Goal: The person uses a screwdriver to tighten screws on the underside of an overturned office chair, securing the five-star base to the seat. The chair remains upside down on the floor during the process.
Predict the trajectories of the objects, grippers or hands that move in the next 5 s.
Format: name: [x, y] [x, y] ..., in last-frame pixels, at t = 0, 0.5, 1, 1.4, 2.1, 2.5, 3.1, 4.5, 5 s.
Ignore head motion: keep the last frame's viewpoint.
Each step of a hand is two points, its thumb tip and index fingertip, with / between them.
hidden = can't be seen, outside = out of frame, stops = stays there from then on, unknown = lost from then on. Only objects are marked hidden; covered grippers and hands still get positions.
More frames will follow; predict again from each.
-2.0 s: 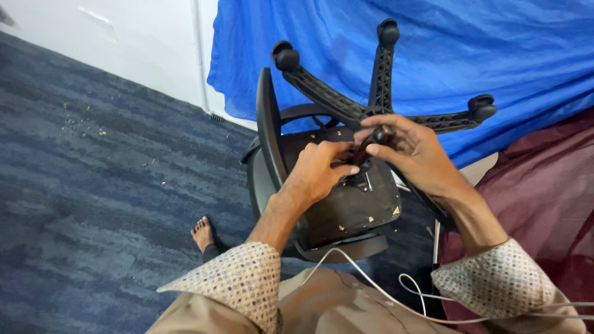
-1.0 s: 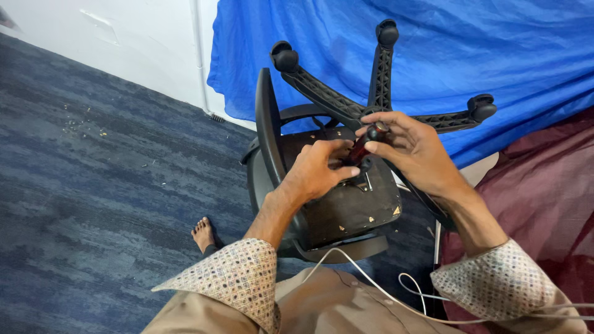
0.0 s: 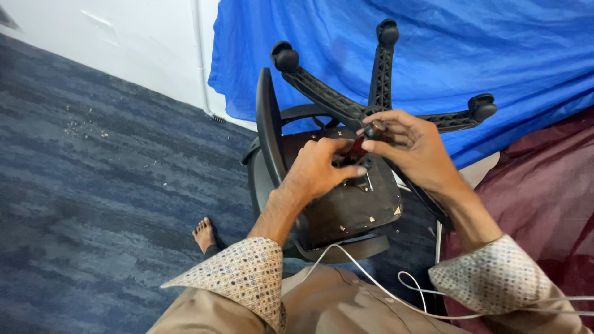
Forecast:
red and black screwdriver: [355, 151] [354, 154] [356, 153] [352, 154] [357, 151] [359, 151] [359, 149] [363, 138] [360, 147]
left hand: [364, 170]/[356, 147] [359, 174]/[349, 145] [360, 174]/[348, 147] [362, 176]/[352, 149] [360, 163]/[358, 148] [362, 165]/[353, 146] [360, 164]/[354, 147] [368, 152]/[362, 135] [360, 156]/[356, 141]
right hand: [367, 146]/[366, 122] [365, 144]/[372, 126] [362, 139]/[375, 125] [359, 147]/[365, 126] [364, 142]/[365, 119] [361, 136]/[378, 128] [377, 144]/[374, 118] [376, 124]/[378, 104] [376, 133]/[371, 110]

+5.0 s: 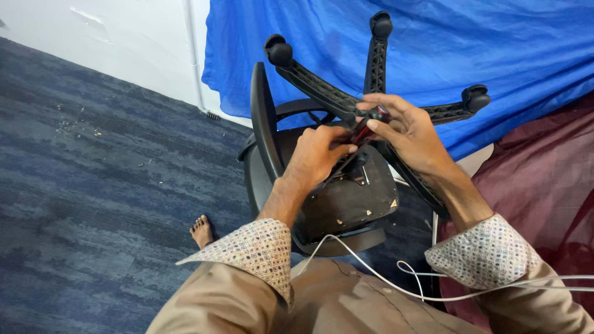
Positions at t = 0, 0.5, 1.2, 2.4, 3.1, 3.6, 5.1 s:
left hand: [357, 148]/[353, 133] [355, 152]/[352, 130] [358, 160]/[343, 140] [354, 153]/[349, 136] [360, 159]/[347, 126] [357, 166]/[348, 137] [360, 162]/[346, 139]
right hand: [372, 124]/[368, 102] [371, 127]/[366, 105] [360, 123]/[372, 116] [367, 125]/[361, 107] [361, 131]/[366, 113] stops

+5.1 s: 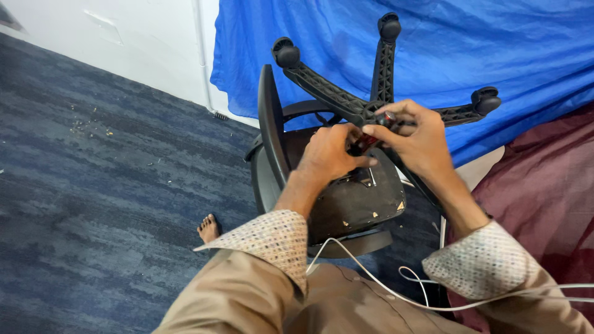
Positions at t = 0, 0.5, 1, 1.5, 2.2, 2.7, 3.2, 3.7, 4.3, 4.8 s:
left hand: [369, 164]/[356, 140] [370, 154]/[359, 136] [358, 152]/[349, 139] [365, 152]/[347, 137] [365, 153]/[352, 135] [369, 152]/[355, 141] [367, 154]/[353, 138] [366, 153]/[352, 143] [366, 157]/[355, 153] [366, 158]/[352, 150]
right hand: [373, 130]/[380, 116] [374, 126]/[379, 110] [376, 125]/[378, 102] [371, 133]/[371, 107] [376, 126]/[389, 111] [370, 122]/[379, 112] [367, 123]/[373, 109] [373, 124]/[389, 107] [374, 123]/[374, 114] [372, 125]/[375, 115]

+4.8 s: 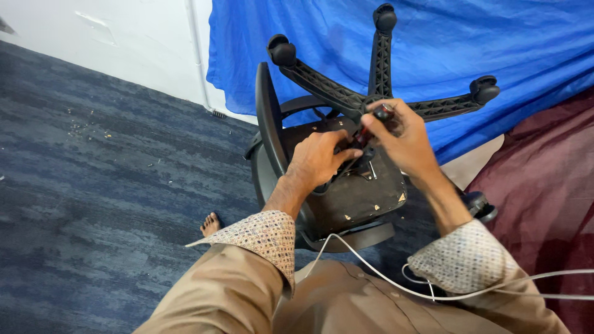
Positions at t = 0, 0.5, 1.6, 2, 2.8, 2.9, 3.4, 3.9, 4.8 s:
right hand: [364, 119]/[367, 109] [364, 118]/[374, 107] [379, 119]/[378, 101] [364, 118]/[382, 107] [373, 126]/[377, 109] [366, 121]/[384, 113] [372, 123]/[381, 107] stops

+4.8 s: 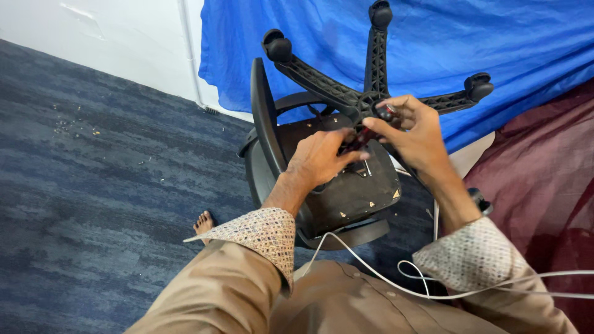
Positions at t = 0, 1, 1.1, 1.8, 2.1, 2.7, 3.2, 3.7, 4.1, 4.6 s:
right hand: [369, 122]/[377, 108] [367, 120]/[383, 113] [369, 119]/[377, 109] [375, 128]/[377, 109] [370, 120]/[386, 113] [367, 119]/[384, 102] [366, 123]/[371, 103] [375, 123]/[370, 108] [365, 119]/[382, 115] [368, 123]/[383, 119]

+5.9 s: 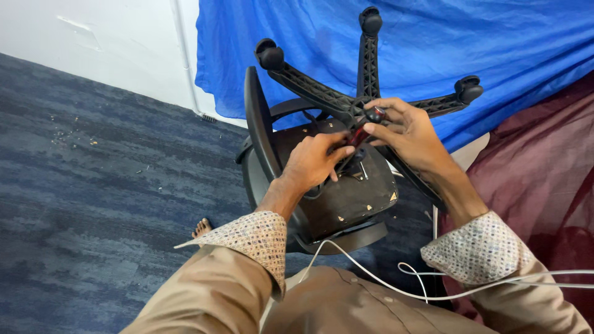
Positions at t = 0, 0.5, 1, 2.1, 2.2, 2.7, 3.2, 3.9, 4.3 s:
left hand: [354, 151]/[351, 137] [352, 151]/[348, 146] stops

